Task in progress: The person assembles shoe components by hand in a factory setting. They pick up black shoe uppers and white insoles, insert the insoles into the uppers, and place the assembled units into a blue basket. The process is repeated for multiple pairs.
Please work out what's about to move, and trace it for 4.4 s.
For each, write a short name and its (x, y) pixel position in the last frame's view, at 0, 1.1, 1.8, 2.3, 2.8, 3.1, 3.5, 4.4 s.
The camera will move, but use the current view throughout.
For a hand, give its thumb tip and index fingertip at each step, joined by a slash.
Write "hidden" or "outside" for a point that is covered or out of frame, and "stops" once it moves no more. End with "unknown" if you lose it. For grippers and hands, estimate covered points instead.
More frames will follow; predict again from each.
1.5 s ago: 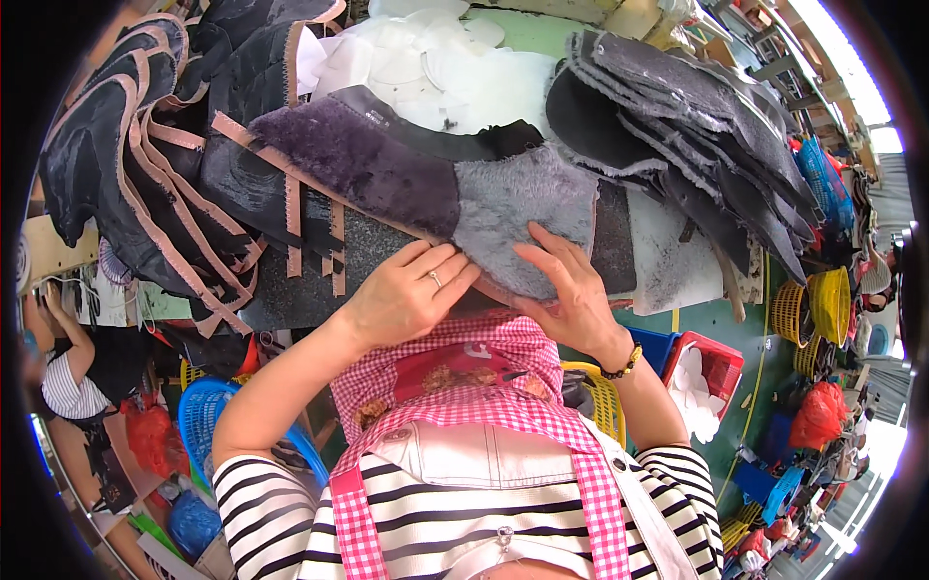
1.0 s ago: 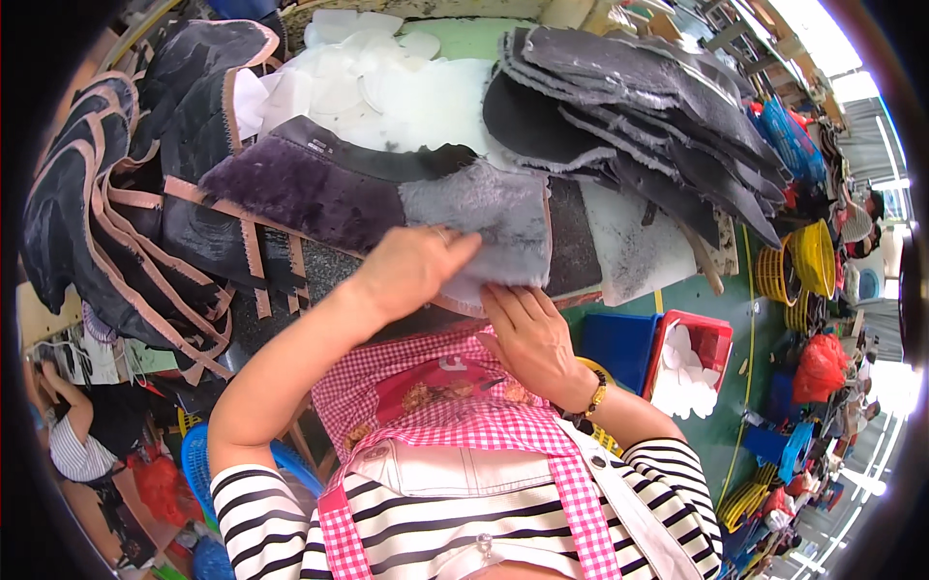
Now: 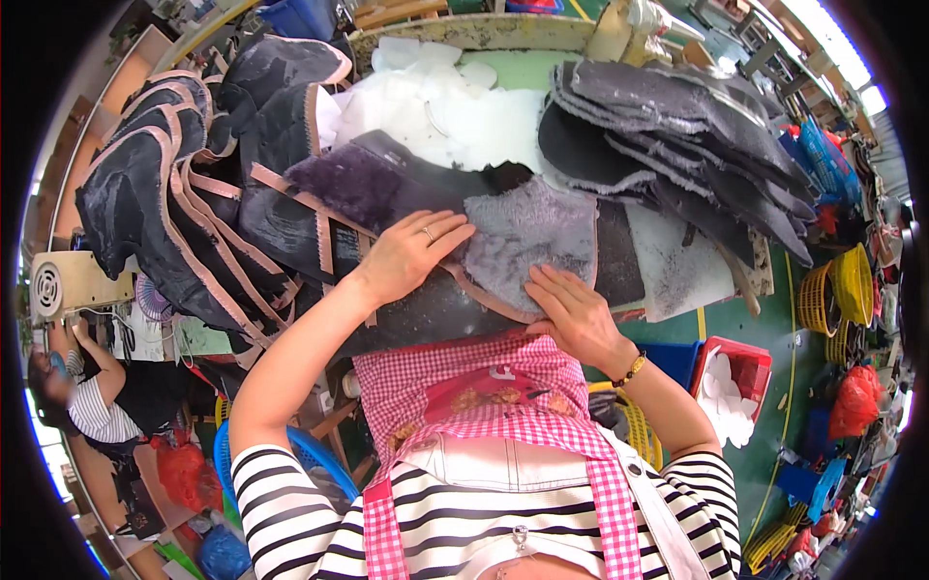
black shoe upper with purple and grey fur lining: (457, 225) (509, 367) (139, 562) (281, 504) (259, 486) stops
black shoe upper with tan trim: (131, 210) (131, 210) (131, 210) (131, 210) (131, 210) (135, 249) (391, 191) (359, 221)
left hand: (436, 252)/(469, 226) (485, 352)/(493, 321) (142, 529)/(127, 522) (317, 479)/(296, 481) (181, 184)/(137, 188) (107, 218)/(112, 218) (318, 259)/(339, 235) (525, 227)/(532, 217)
right hand: (532, 332)/(533, 284) (505, 353)/(511, 325) (488, 139)/(475, 139) (494, 235)/(491, 235) (453, 282)/(445, 274) (575, 268)/(566, 260) (556, 232)/(547, 184) (585, 219)/(574, 184)

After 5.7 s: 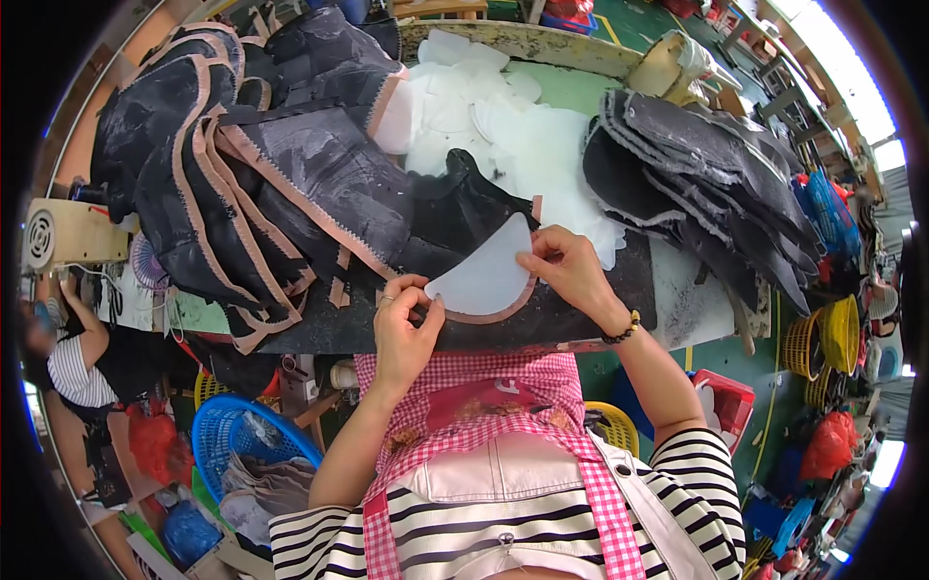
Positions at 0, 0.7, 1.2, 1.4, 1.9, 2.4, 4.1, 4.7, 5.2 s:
black shoe upper with tan trim: (385, 215) (469, 293) (457, 296) (457, 296) (457, 296) (457, 296) (417, 339) (430, 234) (596, 433)
white half-moon insert: (486, 275) (594, 314) (594, 314) (594, 314) (594, 314) (594, 314) hidden hidden hidden
white half-moon insert: (395, 119) (395, 119) (395, 119) (388, 116) (401, 84) (381, 99) hidden (365, 73) hidden
left hand: (438, 303)/(432, 302) (456, 336)/(475, 307) (388, 161)/(392, 151) (370, 151)/(371, 149) (368, 75)/(375, 71) (285, 136)/(304, 136) (401, 342)/(395, 313) (457, 338)/(447, 300) (508, 412)/(502, 345)
right hand: (520, 260)/(533, 258) (618, 221)/(605, 183) (439, 166)/(440, 146) (439, 177)/(442, 154) (439, 176)/(434, 154) (485, 91)/(444, 84) (441, 354)/(450, 323) (589, 258)/(576, 248) (602, 404)/(542, 345)

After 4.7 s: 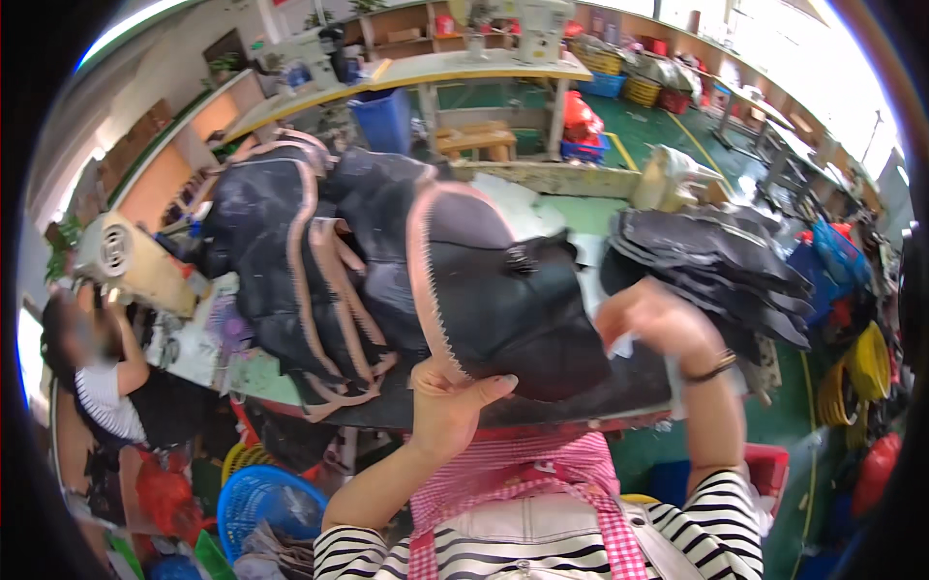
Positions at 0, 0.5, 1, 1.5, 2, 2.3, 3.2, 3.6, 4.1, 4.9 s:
black shoe upper with tan trim: (501, 304) (607, 419) (647, 315) (647, 315) (600, 443) (545, 454) (545, 362) (556, 363) (559, 412) (533, 432)
grey and purple fur lining with dark backing: (704, 239) (704, 239) (704, 245) (815, 195) (569, 334) (533, 368) (568, 358) (537, 352) (540, 372) (571, 356)
left hand: (510, 388)/(502, 364) (548, 450)/(541, 402) (655, 318)/(661, 263) (664, 289)/(662, 259) (556, 478)/(520, 446) (508, 458)/(497, 438) (550, 364)/(532, 360) (549, 370)/(540, 353) (554, 421)/(523, 401) (549, 387)/(516, 357)
right hand: (589, 321)/(585, 325) (621, 439)/(570, 401) (686, 254)/(681, 242) (846, 207)/(841, 210) (545, 362)/(542, 341) (619, 391)/(565, 425) (608, 381)/(621, 372) (595, 358)/(593, 330) (624, 409)/(612, 393) (616, 366)/(599, 342)

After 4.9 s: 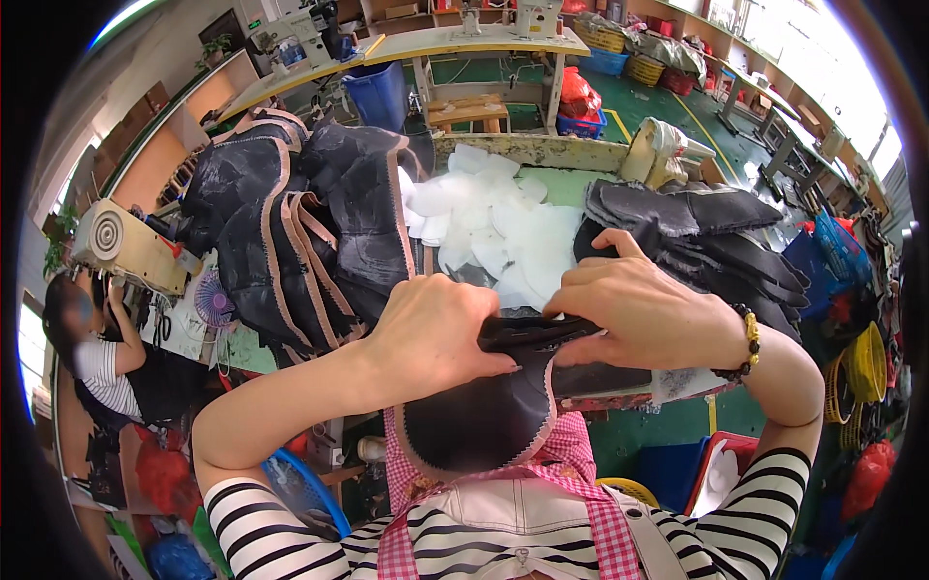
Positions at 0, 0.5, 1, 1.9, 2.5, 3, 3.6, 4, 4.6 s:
black shoe upper with tan trim: (479, 406) (492, 406) (477, 419) (470, 436) (468, 444) (458, 422) (458, 390) (431, 385) (481, 381)
grey and purple fur lining with dark backing: (537, 331) (518, 328) (504, 333) (502, 338) (495, 346) (488, 354) (525, 289) (511, 271) (521, 318)
left hand: (505, 362)/(473, 328) (513, 366)/(484, 337) (473, 397)/(471, 293) (469, 374)/(459, 323) (471, 373)/(467, 338) (431, 344)/(425, 328) (429, 379)/(425, 334) (384, 385)/(391, 377) (446, 394)/(458, 373)
right hand: (578, 344)/(561, 318) (555, 341)/(540, 326) (548, 375)/(556, 337) (520, 401)/(534, 366) (519, 402)/(512, 365) (515, 381)/(558, 353) (527, 374)/(539, 343) (554, 317)/(512, 286) (540, 387)/(509, 348)

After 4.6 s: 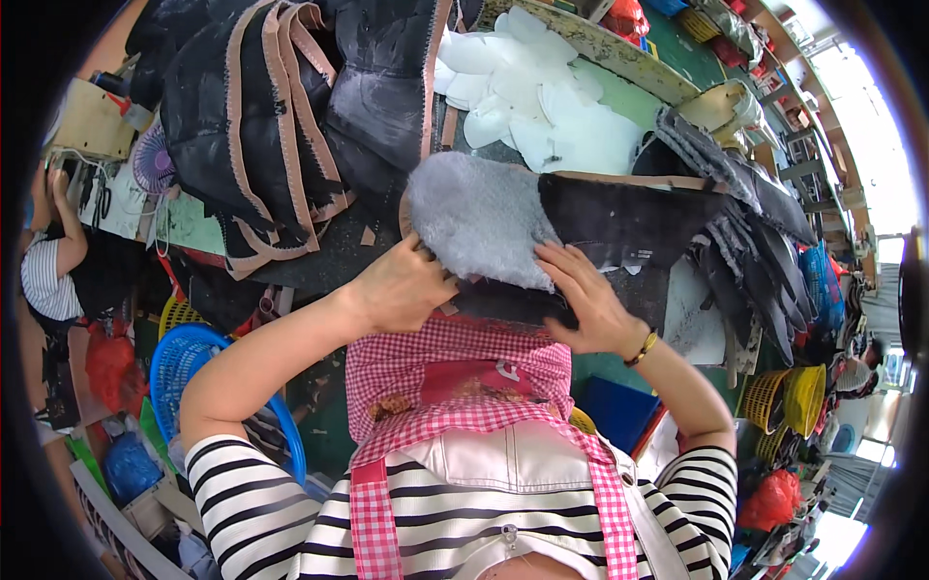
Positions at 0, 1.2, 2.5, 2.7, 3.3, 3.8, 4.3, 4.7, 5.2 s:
black shoe upper with tan trim: (501, 297) (487, 269) (521, 259) (523, 255) (530, 266) (516, 243) (505, 235) (490, 222) (462, 240)
grey and purple fur lining with dark backing: (552, 225) (535, 236) (551, 254) (554, 256) (552, 263) (542, 281) (513, 280) (502, 276) (489, 287)
left hand: (444, 299)/(464, 275) (442, 262)/(429, 254) (445, 255)/(424, 234) (439, 239)/(422, 237) (428, 248)/(422, 240) (423, 284)/(453, 258) (449, 274)/(408, 253) (452, 274)/(427, 263) (439, 300)/(442, 278)
right hand: (555, 312)/(538, 260) (539, 326)/(515, 298) (465, 213)/(477, 179) (468, 218)/(473, 188) (482, 207)/(488, 157) (516, 252)/(500, 213) (511, 246)/(493, 208) (525, 272)/(512, 240) (488, 253)/(483, 218)

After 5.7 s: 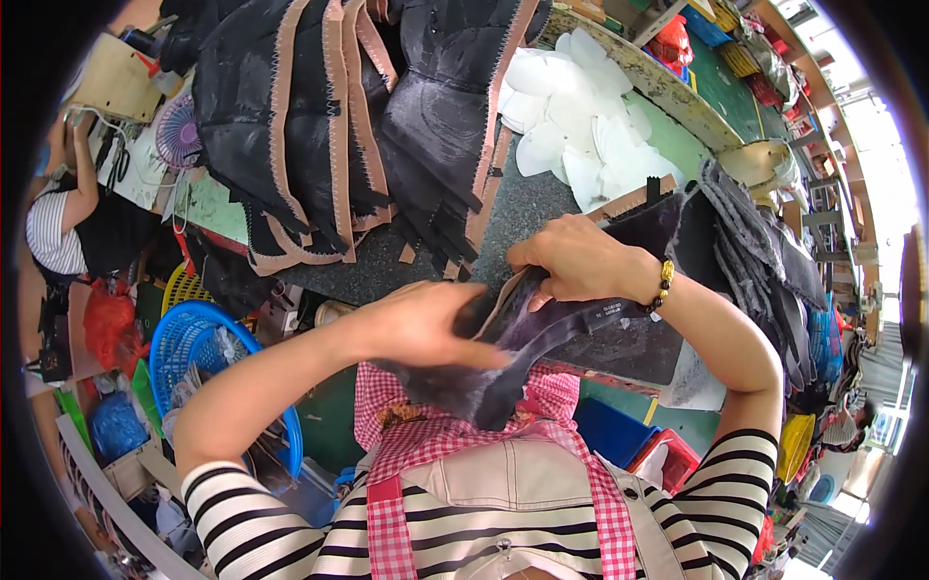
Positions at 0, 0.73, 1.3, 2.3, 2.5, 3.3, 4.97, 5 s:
black shoe upper with tan trim: (493, 304) (518, 280) (488, 296) (528, 294) (519, 251) (535, 250) (507, 273) (505, 273)
grey and purple fur lining with dark backing: (530, 331) (504, 343) (490, 341) (527, 328) (547, 245) (565, 293) (541, 254) (539, 253)
left hand: (493, 348)/(484, 313) (519, 310)/(501, 307) (528, 307)/(515, 305) (532, 303)/(510, 296) (534, 235)/(523, 238) (497, 290)/(475, 292) (451, 208)/(429, 199) (449, 209)/(427, 201)
right hand: (536, 307)/(527, 269) (581, 322)/(588, 291) (549, 296)/(559, 275) (593, 300)/(603, 286) (664, 282)/(675, 226) (543, 344)/(566, 280) (561, 307)/(530, 262) (561, 307)/(530, 263)

